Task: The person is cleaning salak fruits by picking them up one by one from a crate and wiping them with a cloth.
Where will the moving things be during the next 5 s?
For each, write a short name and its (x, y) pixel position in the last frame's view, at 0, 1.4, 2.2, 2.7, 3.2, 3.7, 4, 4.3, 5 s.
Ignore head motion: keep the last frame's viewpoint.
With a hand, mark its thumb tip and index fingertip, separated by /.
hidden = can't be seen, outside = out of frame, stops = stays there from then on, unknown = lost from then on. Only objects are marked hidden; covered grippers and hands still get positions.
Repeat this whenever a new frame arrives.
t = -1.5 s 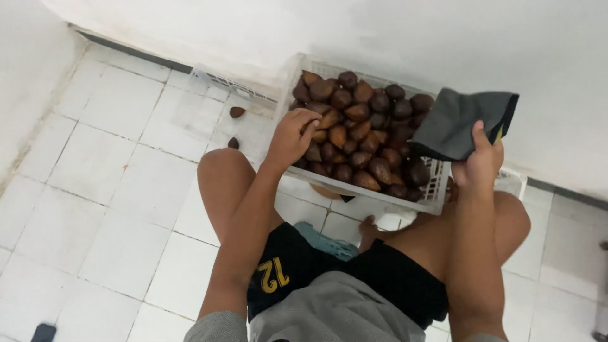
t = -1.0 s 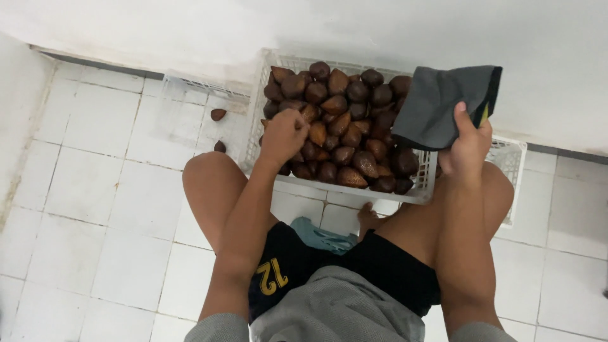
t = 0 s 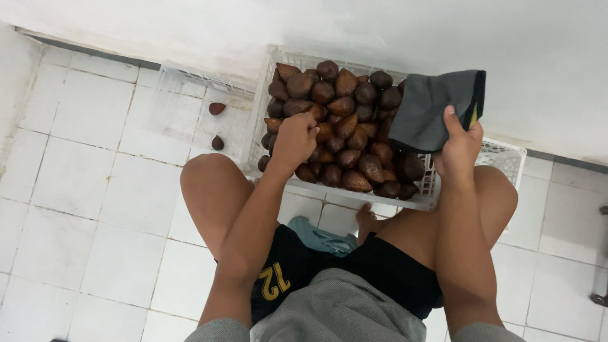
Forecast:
gray cloth with black trim: (435, 110) (375, 124) (382, 122) (357, 127) (362, 124) (387, 123) (363, 126) (367, 135) (358, 122)
brown salak fruit: hidden (353, 130) (358, 128) (347, 142) (353, 134) (358, 126) (360, 133) (362, 141) hidden
left hand: (315, 128)/(311, 132) (351, 136)/(347, 120) (353, 136)/(351, 122) (354, 145)/(352, 140) (347, 136)/(341, 127) (354, 137)/(347, 126) (356, 144)/(353, 133) (362, 147)/(359, 139) (350, 141)/(352, 117)
right hand: (453, 105)/(453, 105) (400, 120)/(385, 115) (409, 115)/(393, 108) (363, 136)/(359, 119) (356, 155)/(358, 121) (416, 118)/(397, 112) (363, 146)/(363, 117) (382, 120)/(372, 131) (355, 144)/(361, 113)

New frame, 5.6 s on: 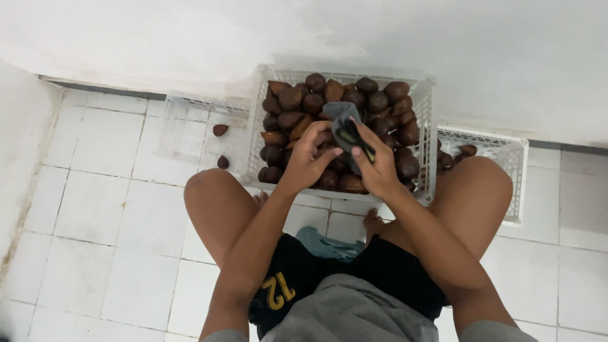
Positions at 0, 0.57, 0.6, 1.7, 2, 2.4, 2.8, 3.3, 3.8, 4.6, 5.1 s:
gray cloth with black trim: (347, 129) (364, 144) (364, 143) (369, 125) (336, 131) (362, 122) (358, 128) (348, 132) (359, 139) (370, 128) (369, 131)
brown salak fruit: hidden (349, 136) (350, 138) (343, 132) (340, 130) (336, 128) (333, 133) (335, 133) (333, 130) (337, 131) (342, 128)
left hand: (340, 148)/(339, 123) (344, 145)/(341, 121) (345, 146)/(342, 123) (340, 141)/(339, 125) (335, 139)/(333, 128) (328, 133)/(332, 120) (327, 132)/(331, 118) (339, 137)/(337, 122) (337, 139)/(327, 115) (341, 142)/(329, 127) (337, 137)/(334, 116)
right hand: (354, 145)/(348, 121) (384, 120)/(368, 118) (384, 122)/(368, 116) (398, 123)/(377, 124) (341, 156)/(343, 121) (377, 142)/(368, 146) (382, 121)/(365, 131) (351, 143)/(356, 111) (384, 119)/(364, 124) (398, 124)/(383, 118) (393, 131)/(380, 124)

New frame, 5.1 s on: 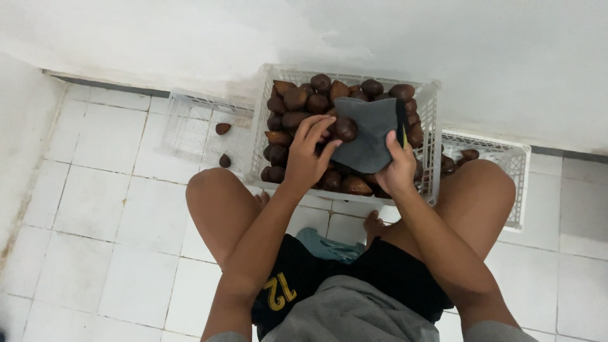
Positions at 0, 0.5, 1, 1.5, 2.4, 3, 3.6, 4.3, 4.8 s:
gray cloth with black trim: (371, 132) (363, 134) (376, 127) (374, 128) (350, 141) (370, 124) (353, 117) (346, 123) (343, 129)
brown salak fruit: (344, 129) (334, 128) (329, 126) (323, 127) (328, 137) (331, 132) (336, 138) stops
left hand: (339, 138)/(336, 117) (338, 141)/(330, 119) (334, 141)/(323, 119) (328, 141)/(320, 114) (340, 145)/(332, 126) (336, 140)/(327, 121) (341, 152)/(334, 123) (344, 151)/(332, 125) (340, 146)/(331, 123)
right hand: (395, 132)/(381, 125) (386, 138)/(372, 146) (407, 133)/(390, 128) (404, 120)/(395, 129) (336, 165)/(350, 132) (371, 135)/(396, 102) (377, 132)/(357, 104) (369, 142)/(349, 113) (356, 144)/(335, 127)

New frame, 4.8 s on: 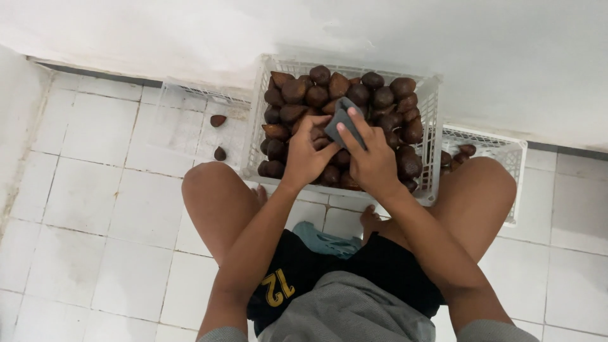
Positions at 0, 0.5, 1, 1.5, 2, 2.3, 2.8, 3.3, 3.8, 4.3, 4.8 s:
gray cloth with black trim: (345, 124) (363, 128) (347, 125) (364, 123) (355, 139) (373, 126) (358, 146) (367, 128) (349, 119) (346, 130) (366, 130)
brown salak fruit: (341, 134) (345, 134) (331, 132) (333, 127) (338, 132) (340, 129) (337, 127) (329, 121) (339, 129) (328, 124) (335, 130)
left hand: (341, 142)/(332, 117) (343, 147)/(345, 119) (343, 140)/(335, 116) (341, 136)/(333, 115) (344, 142)/(336, 121) (346, 140)/(338, 115) (340, 138)/(332, 114) (322, 122)/(315, 119) (335, 132)/(332, 127) (335, 137)/(331, 115) (334, 136)/(339, 114)
right hand: (358, 140)/(337, 122) (377, 146)/(365, 105) (365, 140)/(348, 112) (376, 136)/(376, 100) (362, 150)/(353, 116) (377, 130)/(384, 96) (363, 147)/(355, 117) (374, 133)/(386, 103) (362, 129)/(363, 103) (346, 150)/(345, 131) (377, 136)/(388, 109)

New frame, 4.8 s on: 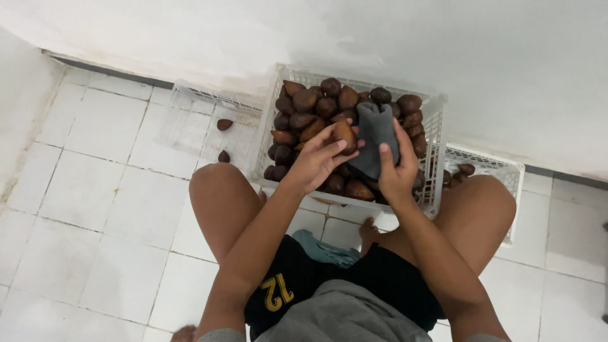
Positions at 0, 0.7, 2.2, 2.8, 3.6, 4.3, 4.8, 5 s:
gray cloth with black trim: (374, 138) (363, 143) (378, 128) (369, 135) (358, 135) (367, 134) (359, 146) (364, 137)
brown salak fruit: (344, 137) (343, 134) (340, 128) (348, 133) (326, 127) (342, 132) stops
left hand: (343, 142)/(348, 121) (337, 136)/(341, 127) (340, 135)/(339, 118) (349, 145)/(344, 120) (334, 136)/(330, 111) (343, 140)/(338, 121) stops
right hand: (385, 144)/(396, 119) (358, 159)/(369, 115) (380, 143)/(400, 110) (367, 152)/(379, 117) (360, 156)/(374, 125) (369, 150)/(379, 115) (361, 157)/(364, 129) (370, 148)/(376, 122)

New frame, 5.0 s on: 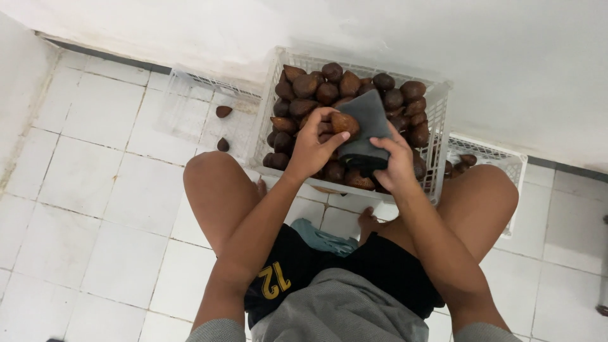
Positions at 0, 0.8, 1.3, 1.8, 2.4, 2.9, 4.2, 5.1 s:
gray cloth with black trim: (366, 129) (358, 142) (339, 137) (187, 85) (201, 84) (208, 83) (411, 128) (388, 126)
brown salak fruit: (344, 124) (348, 131) (330, 129) (158, 78) hidden hidden (191, 119) (191, 119)
brown salak fruit: hidden hidden hidden hidden hidden hidden (342, 129) (355, 122)
left hand: (348, 133)/(340, 113) (350, 136)/(343, 113) (290, 103)/(279, 89) (125, 80)/(137, 95) (138, 100)/(121, 100) (146, 95)/(134, 96) (337, 138)/(332, 127) (361, 135)/(357, 123)
right hand: (371, 140)/(378, 114) (372, 142)/(365, 115) (342, 138)/(345, 116) (183, 78)/(188, 74) (209, 108)/(224, 111) (208, 85)/(217, 82) (415, 131)/(423, 117) (389, 140)/(405, 110)

